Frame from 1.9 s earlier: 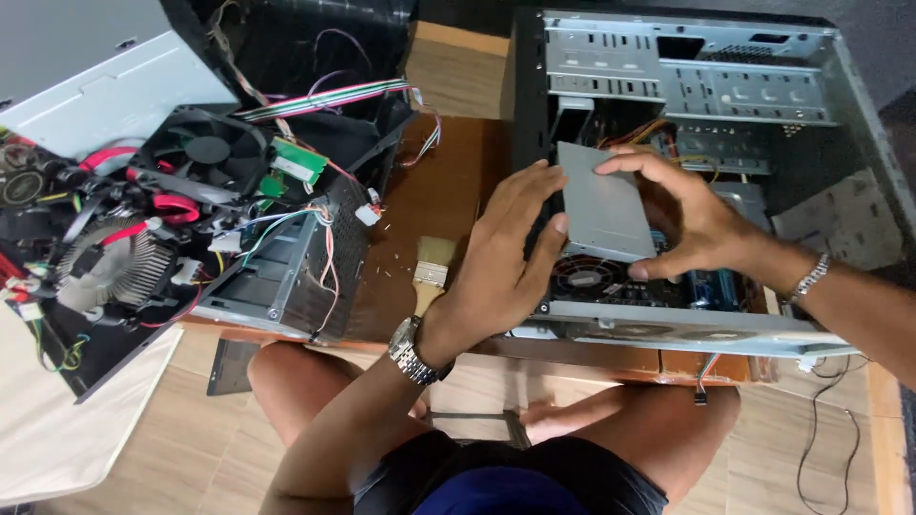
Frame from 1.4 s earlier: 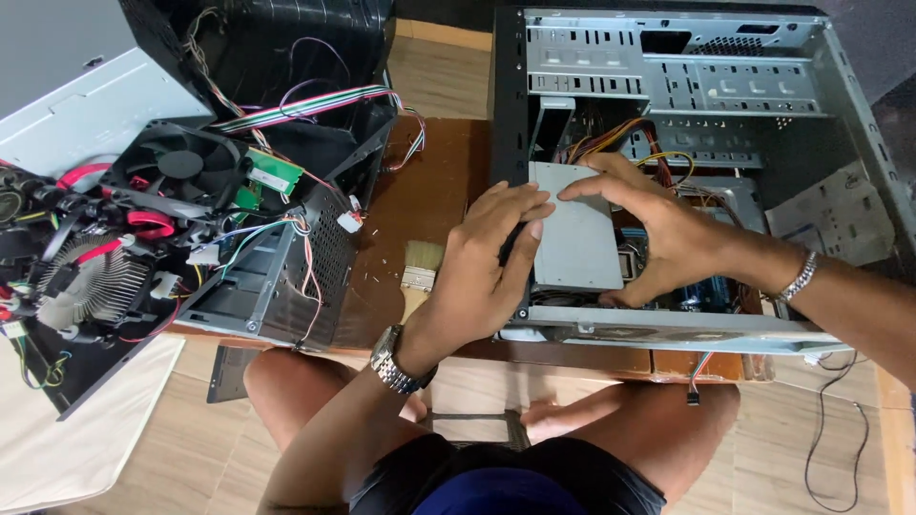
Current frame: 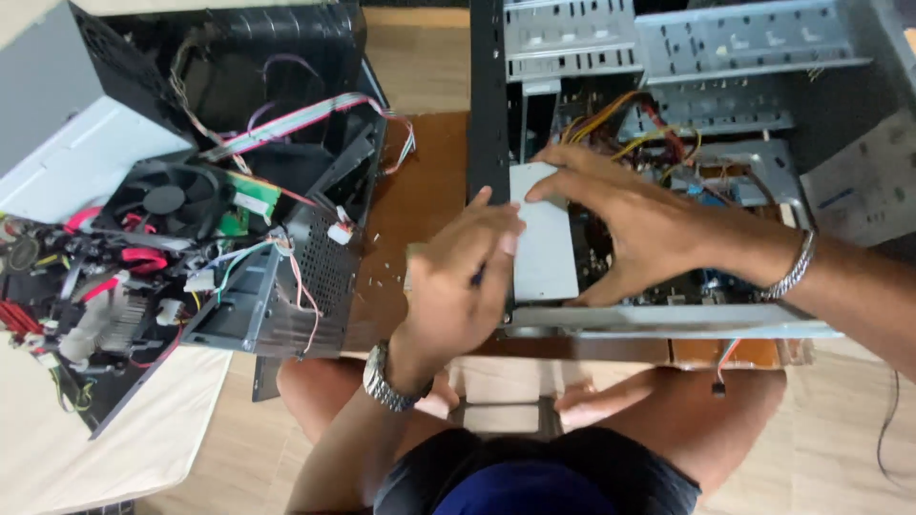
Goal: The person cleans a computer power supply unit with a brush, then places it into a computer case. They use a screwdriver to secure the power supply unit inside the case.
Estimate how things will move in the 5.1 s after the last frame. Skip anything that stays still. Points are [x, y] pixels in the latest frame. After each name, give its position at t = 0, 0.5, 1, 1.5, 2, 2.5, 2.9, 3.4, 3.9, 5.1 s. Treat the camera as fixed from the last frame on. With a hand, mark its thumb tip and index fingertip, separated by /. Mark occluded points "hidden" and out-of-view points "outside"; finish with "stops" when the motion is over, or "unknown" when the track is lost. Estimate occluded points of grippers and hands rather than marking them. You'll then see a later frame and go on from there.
grey power supply unit: [544, 233] [544, 242] [550, 241] [565, 235] [564, 247] [566, 235] [566, 235] [599, 237] [603, 237] [596, 258]
open computer case with blue motherboard: [687, 164] [687, 164] [687, 164] [687, 164] [687, 164] [691, 172] [722, 162] [707, 160] [702, 160] [673, 166]
left hand: [508, 241]/[523, 242] [494, 245]/[514, 234] [516, 319]/[526, 277] [536, 328]/[519, 284] [540, 340]/[520, 276] [538, 334]/[522, 281] [600, 322]/[577, 278] [659, 301]/[603, 213] [675, 287]/[623, 198] [658, 217]/[604, 185]
right hand: [579, 303]/[529, 201] [582, 313]/[520, 208] [559, 253]/[524, 173] [536, 207]/[526, 177] [543, 222]/[522, 193] [653, 279]/[666, 249] [722, 250]/[754, 313] [700, 292]/[735, 271] [677, 308]/[720, 259] [590, 326]/[706, 305]

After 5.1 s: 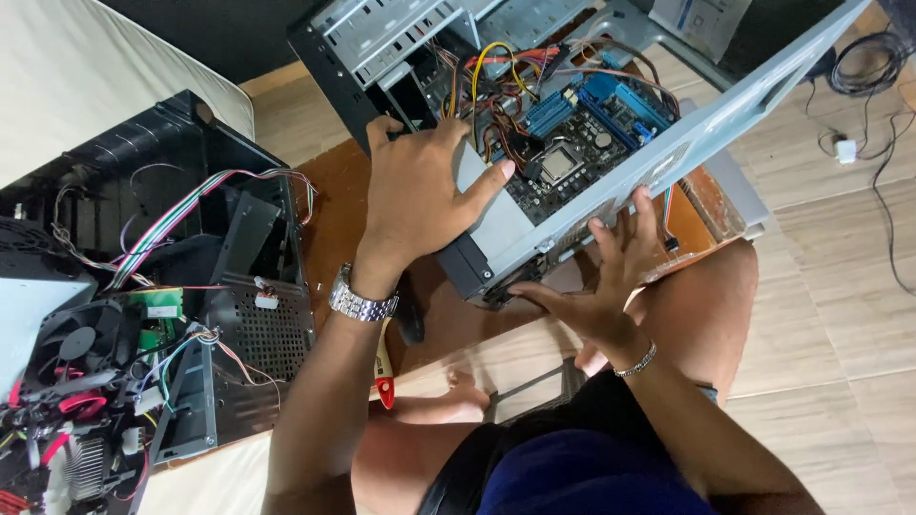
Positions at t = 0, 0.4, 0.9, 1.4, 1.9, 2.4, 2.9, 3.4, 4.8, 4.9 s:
grey power supply unit: [498, 222] [503, 225] [484, 195] [484, 195] [484, 195] [484, 195] [484, 195] [484, 195] [495, 211] [494, 210]
screwdriver with black and red handle: [406, 308] [406, 308] [406, 308] [384, 288] [413, 293] [492, 363] [570, 378] [648, 358] [639, 338] [639, 336]
small silver screw: hidden hidden hidden hidden [336, 318] [371, 331] [448, 348] [553, 276] [550, 254] [550, 251]
left hand: [509, 166]/[460, 157] [494, 158]/[460, 148] [332, 385]/[333, 385] [334, 336]/[329, 330] [336, 330]/[337, 319] [371, 336]/[363, 327] [447, 353]/[442, 345] [506, 341]/[456, 247] [524, 226]/[513, 153] [524, 227]/[511, 153]
right hand: [514, 285]/[588, 224] [537, 293]/[596, 248] [411, 384]/[396, 343] [399, 327]/[382, 300] [429, 332]/[420, 297] [526, 403]/[513, 369] [616, 408]/[594, 369] [689, 399]/[678, 355] [678, 383]/[676, 342] [677, 383]/[674, 343]

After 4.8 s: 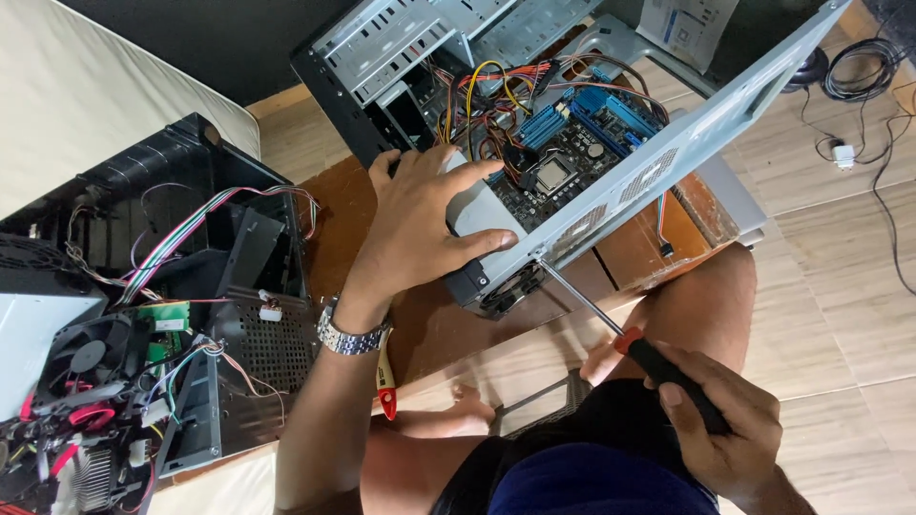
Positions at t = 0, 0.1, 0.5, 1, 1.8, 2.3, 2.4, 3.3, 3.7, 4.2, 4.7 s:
screwdriver with black and red handle: [631, 343] [630, 341] [626, 353] [617, 356] [618, 350] [641, 348] [634, 341] [633, 338] [624, 345] [636, 342] [636, 342]
left hand: [513, 236]/[501, 165] [513, 236]/[499, 166] [514, 237]/[487, 164] [514, 235]/[472, 162] [513, 236]/[461, 161] [506, 213]/[461, 163] [507, 214]/[460, 169] [503, 210]/[455, 170] [498, 208]/[452, 176] [503, 214]/[458, 171] [477, 206]/[458, 174]
right hand: [667, 386]/[665, 346] [666, 385]/[663, 346] [634, 395]/[659, 364] [630, 393]/[643, 361] [656, 368]/[634, 334] [651, 385]/[644, 357] [644, 387]/[646, 353] [675, 360]/[666, 337] [665, 369]/[648, 345] [677, 366]/[653, 340] [654, 384]/[659, 342]

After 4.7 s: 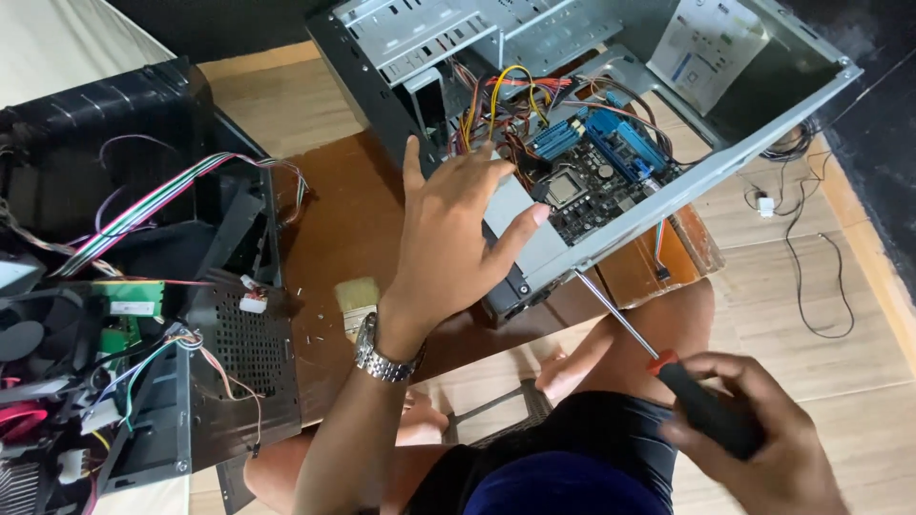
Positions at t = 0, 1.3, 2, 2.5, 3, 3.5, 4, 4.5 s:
open computer case with blue motherboard: [580, 112] [580, 112] [580, 105] [567, 106] [544, 113] stops
screwdriver with black and red handle: [666, 365] [743, 313] [751, 185] [734, 151] [719, 294] [602, 373] [607, 401] [625, 404]
small silver screw: hidden hidden hidden hidden [503, 289] [486, 339] [503, 371] [551, 347]
left hand: [545, 215]/[513, 177] [321, 324]/[307, 323] [444, 328]/[455, 331] [502, 272]/[506, 270] [491, 290]/[504, 283] [476, 342]/[494, 323] [500, 367]/[511, 360] [539, 356]/[551, 348]
right hand: [677, 406]/[679, 365] [732, 332]/[723, 259] [725, 178]/[718, 190] [708, 154]/[702, 156] [697, 311]/[678, 275] [608, 403]/[594, 346] [623, 433]/[603, 388] [643, 438]/[624, 401]

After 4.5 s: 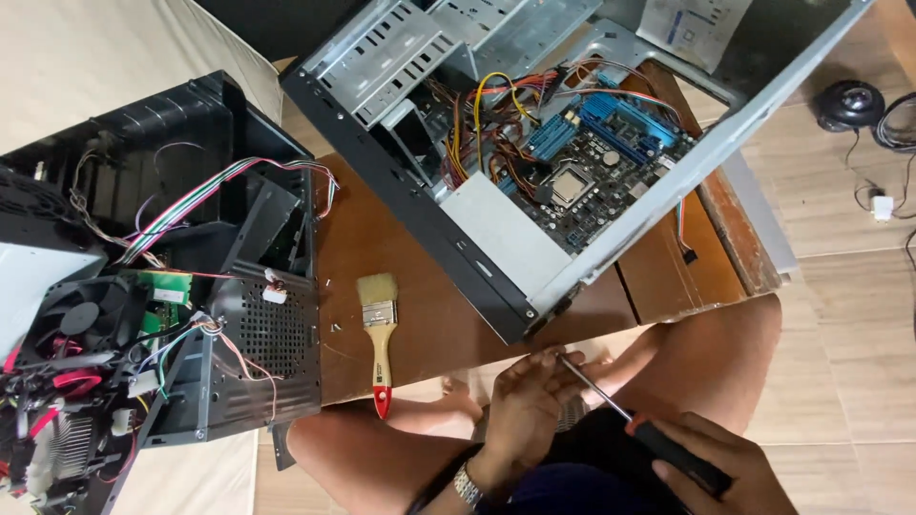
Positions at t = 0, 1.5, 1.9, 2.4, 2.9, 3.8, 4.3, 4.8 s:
screwdriver with black and red handle: [638, 426] [606, 419] [613, 405] [611, 414] stops
small silver screw: [561, 356] [532, 342] [531, 339] hidden hidden hidden hidden hidden
left hand: [547, 365]/[561, 358] [455, 348]/[468, 345] [498, 231]/[464, 187] [512, 232]/[459, 196] [522, 240]/[456, 194] [501, 242]/[448, 190] [495, 241]/[442, 185] [562, 251]/[463, 167]
right hand: [653, 465]/[638, 422] [615, 455]/[613, 417] [632, 430]/[626, 404] [615, 443]/[624, 421] [630, 435]/[617, 411] [621, 445]/[620, 429] [620, 452]/[624, 454] [640, 429]/[614, 448]

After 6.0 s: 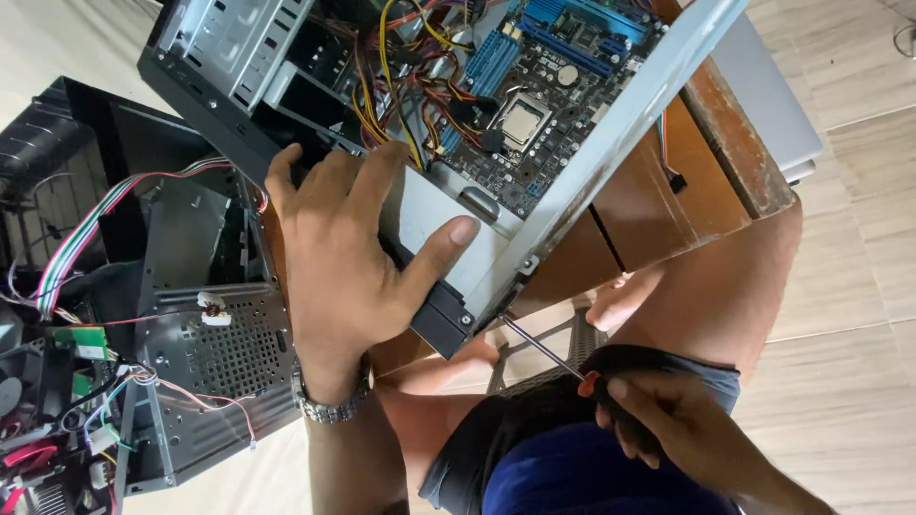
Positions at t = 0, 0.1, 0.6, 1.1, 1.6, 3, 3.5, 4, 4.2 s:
screwdriver with black and red handle: [591, 385] [590, 385] [593, 389] [593, 387] [600, 389] [602, 381] [601, 378] [619, 384] [630, 391]
small silver screw: hidden hidden hidden hidden hidden hidden [509, 319] [529, 337] [542, 343]
left hand: [464, 225]/[412, 161] [466, 225]/[410, 160] [472, 232]/[410, 160] [457, 230]/[416, 156] [546, 375]/[564, 343] [556, 361]/[574, 357] [547, 348]/[551, 336] [520, 340]/[540, 323] [529, 344]/[556, 356]
right hand: [607, 392]/[590, 399] [600, 410]/[599, 398] [602, 414]/[598, 409] [608, 400]/[595, 391] [620, 382]/[581, 409] [650, 378]/[615, 382] [624, 416]/[610, 383] [644, 425]/[631, 393] [656, 429]/[641, 395]

